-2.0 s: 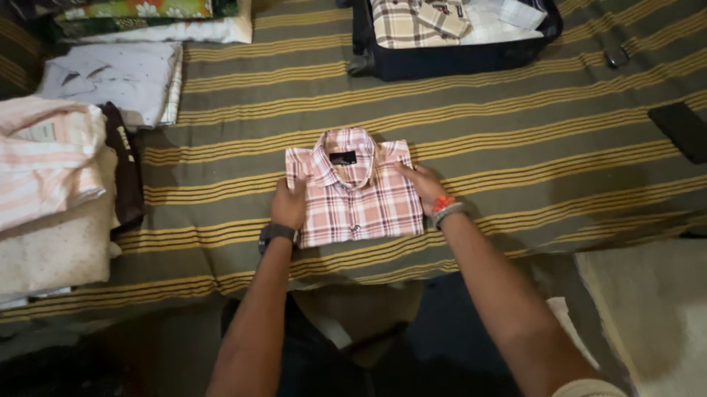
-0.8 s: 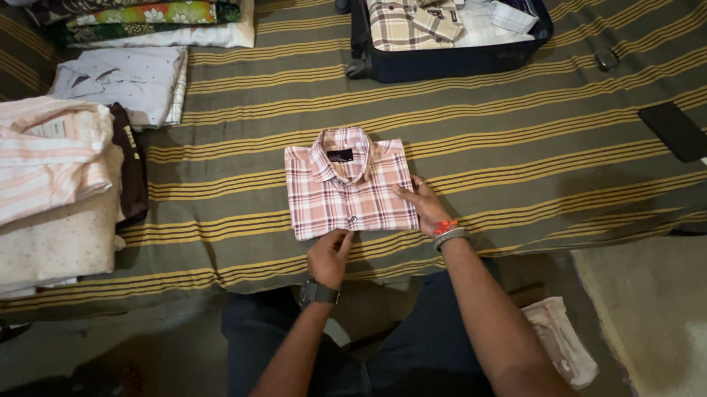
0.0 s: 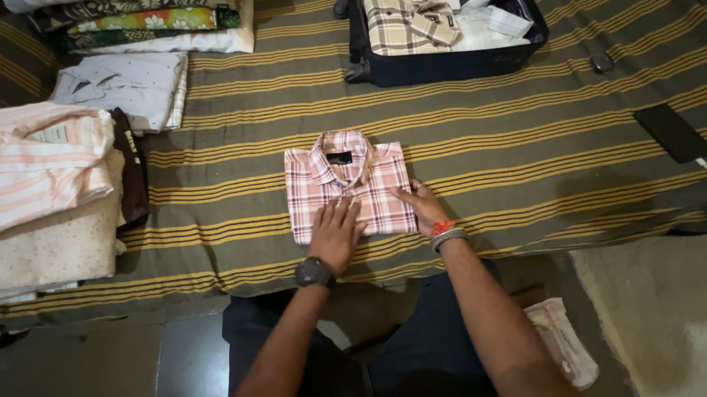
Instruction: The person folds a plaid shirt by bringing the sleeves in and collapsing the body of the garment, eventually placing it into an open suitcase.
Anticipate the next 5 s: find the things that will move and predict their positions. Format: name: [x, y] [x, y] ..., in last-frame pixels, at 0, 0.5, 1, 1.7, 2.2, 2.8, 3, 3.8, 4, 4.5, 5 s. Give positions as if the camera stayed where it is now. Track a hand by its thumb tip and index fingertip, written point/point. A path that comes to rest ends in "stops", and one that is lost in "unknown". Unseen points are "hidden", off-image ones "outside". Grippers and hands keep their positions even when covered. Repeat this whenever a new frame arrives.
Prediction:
pink plaid shirt: [349, 192] [347, 190] [347, 193] [339, 190] [336, 185] [336, 187] [338, 187] stops
left hand: [363, 223]/[357, 201] [352, 215]/[352, 195] [329, 147]/[307, 124] [303, 165]/[307, 145] [319, 183]/[332, 169] [333, 179]/[333, 175] [337, 176]/[333, 177] [335, 183]/[330, 190] [334, 192]/[336, 187] stops
right hand: [393, 189]/[393, 182] [389, 188]/[386, 183] [389, 185]/[385, 184] [386, 172]/[389, 153] [353, 183]/[346, 174] [343, 180]/[341, 174] [340, 180]/[344, 170] [342, 186]/[342, 178] stops

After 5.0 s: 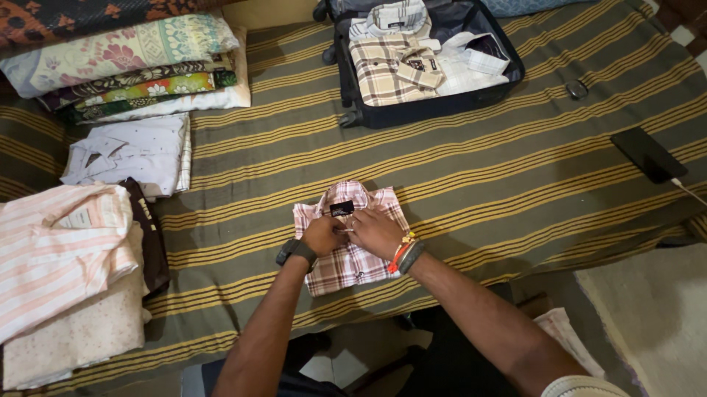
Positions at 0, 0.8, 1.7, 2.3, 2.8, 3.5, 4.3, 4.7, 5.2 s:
left hand: [347, 241]/[343, 230] [343, 230]/[342, 232] [342, 227]/[340, 230] [343, 224]/[341, 228] [343, 225]/[341, 228] [340, 225]/[339, 229] [349, 240]/[347, 234] [346, 236]/[341, 228] [346, 234]/[342, 224]

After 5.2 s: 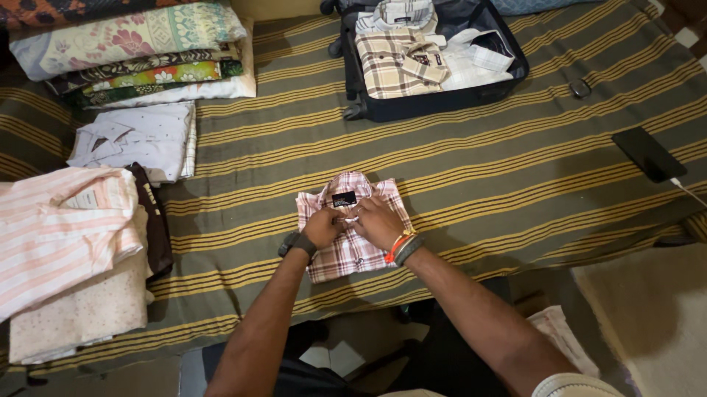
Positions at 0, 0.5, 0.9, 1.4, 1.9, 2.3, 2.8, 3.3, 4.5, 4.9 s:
left hand: [348, 226]/[344, 216] [347, 227]/[345, 219] [347, 228]/[348, 219] [345, 227]/[345, 219] [346, 227]/[346, 219] [346, 229]/[345, 221] [347, 225]/[345, 222] [345, 224]/[344, 222] [323, 215]/[339, 188] [322, 211]/[324, 200]
right hand: [355, 226]/[355, 217] [354, 226]/[356, 217] [353, 229]/[358, 216] [358, 224]/[356, 215] [357, 225]/[355, 215] [357, 226]/[357, 214] [353, 229]/[361, 226] [352, 231]/[360, 230] [371, 220]/[363, 191] [371, 210]/[371, 197]

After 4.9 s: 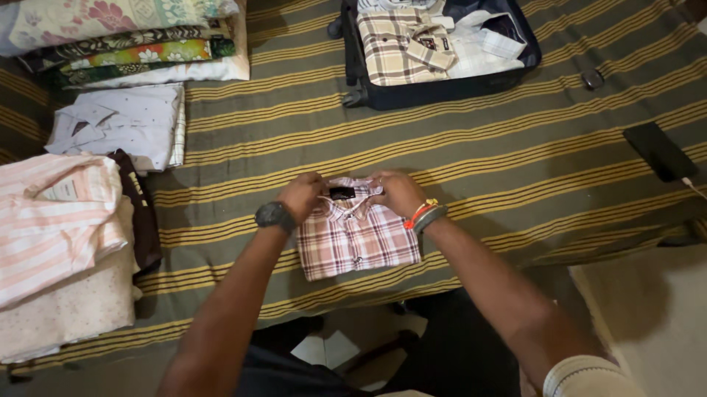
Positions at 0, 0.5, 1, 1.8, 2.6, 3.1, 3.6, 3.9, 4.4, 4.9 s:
pink plaid shirt: [355, 225] [356, 226] [355, 223] [355, 222] [355, 223] [353, 220] [402, 204] [430, 207] [450, 169] [436, 145]
left hand: [320, 201]/[323, 190] [326, 215]/[330, 202] [323, 214]/[330, 206] [299, 193]/[293, 191] [290, 203]/[281, 193] [308, 218]/[305, 237] [340, 171]/[354, 168] [393, 148]/[395, 157] [383, 192]/[371, 172] [394, 185]/[379, 165]
right hand: [372, 202]/[371, 188] [369, 210]/[365, 199] [372, 204]/[364, 203] [394, 175]/[399, 183] [401, 178]/[407, 172] [396, 214]/[392, 214] [465, 203]/[434, 197] [456, 197]/[428, 193] [472, 160]/[445, 157] [463, 135]/[436, 134]

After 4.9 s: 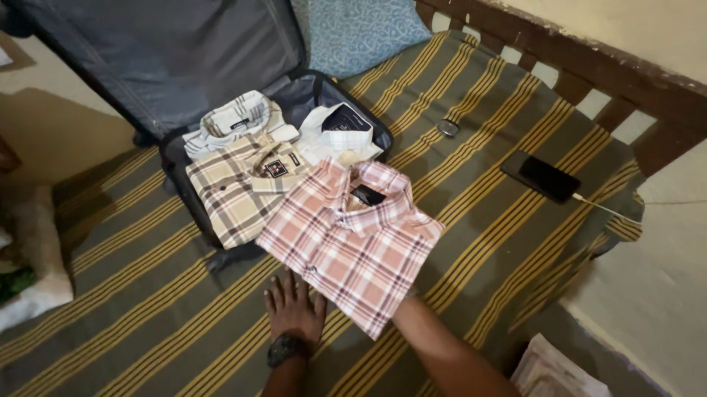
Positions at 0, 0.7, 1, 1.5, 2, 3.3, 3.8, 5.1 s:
pink plaid shirt: [349, 243] [357, 102] [356, 100] [353, 100] [364, 103] [364, 94] stops
left hand: [321, 294]/[299, 273] [337, 248]/[320, 224] [337, 240]/[321, 217] stops
right hand: [373, 226]/[347, 227] [394, 112]/[378, 106] [360, 132]/[359, 134] [388, 111]/[396, 122] [400, 117]/[407, 130] [331, 127]/[328, 120] [316, 141]/[323, 139] [308, 135]/[316, 130]

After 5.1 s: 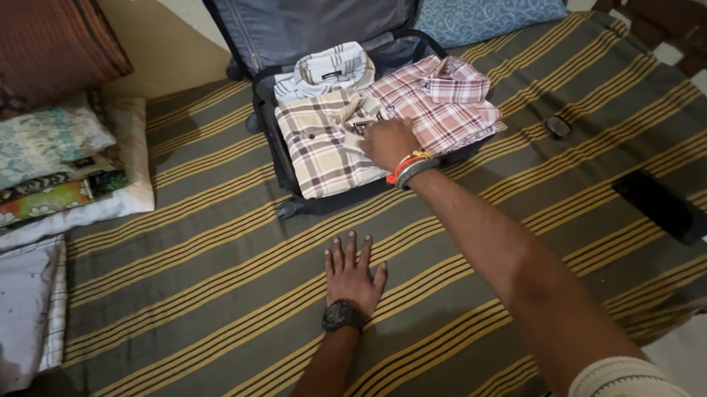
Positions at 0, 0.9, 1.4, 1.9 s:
pink plaid shirt: [435, 107] [427, 105] [421, 110] [428, 112]
right hand: [356, 146]/[366, 140] [398, 150]/[403, 123] [402, 151]/[417, 107] [406, 136]/[407, 108]

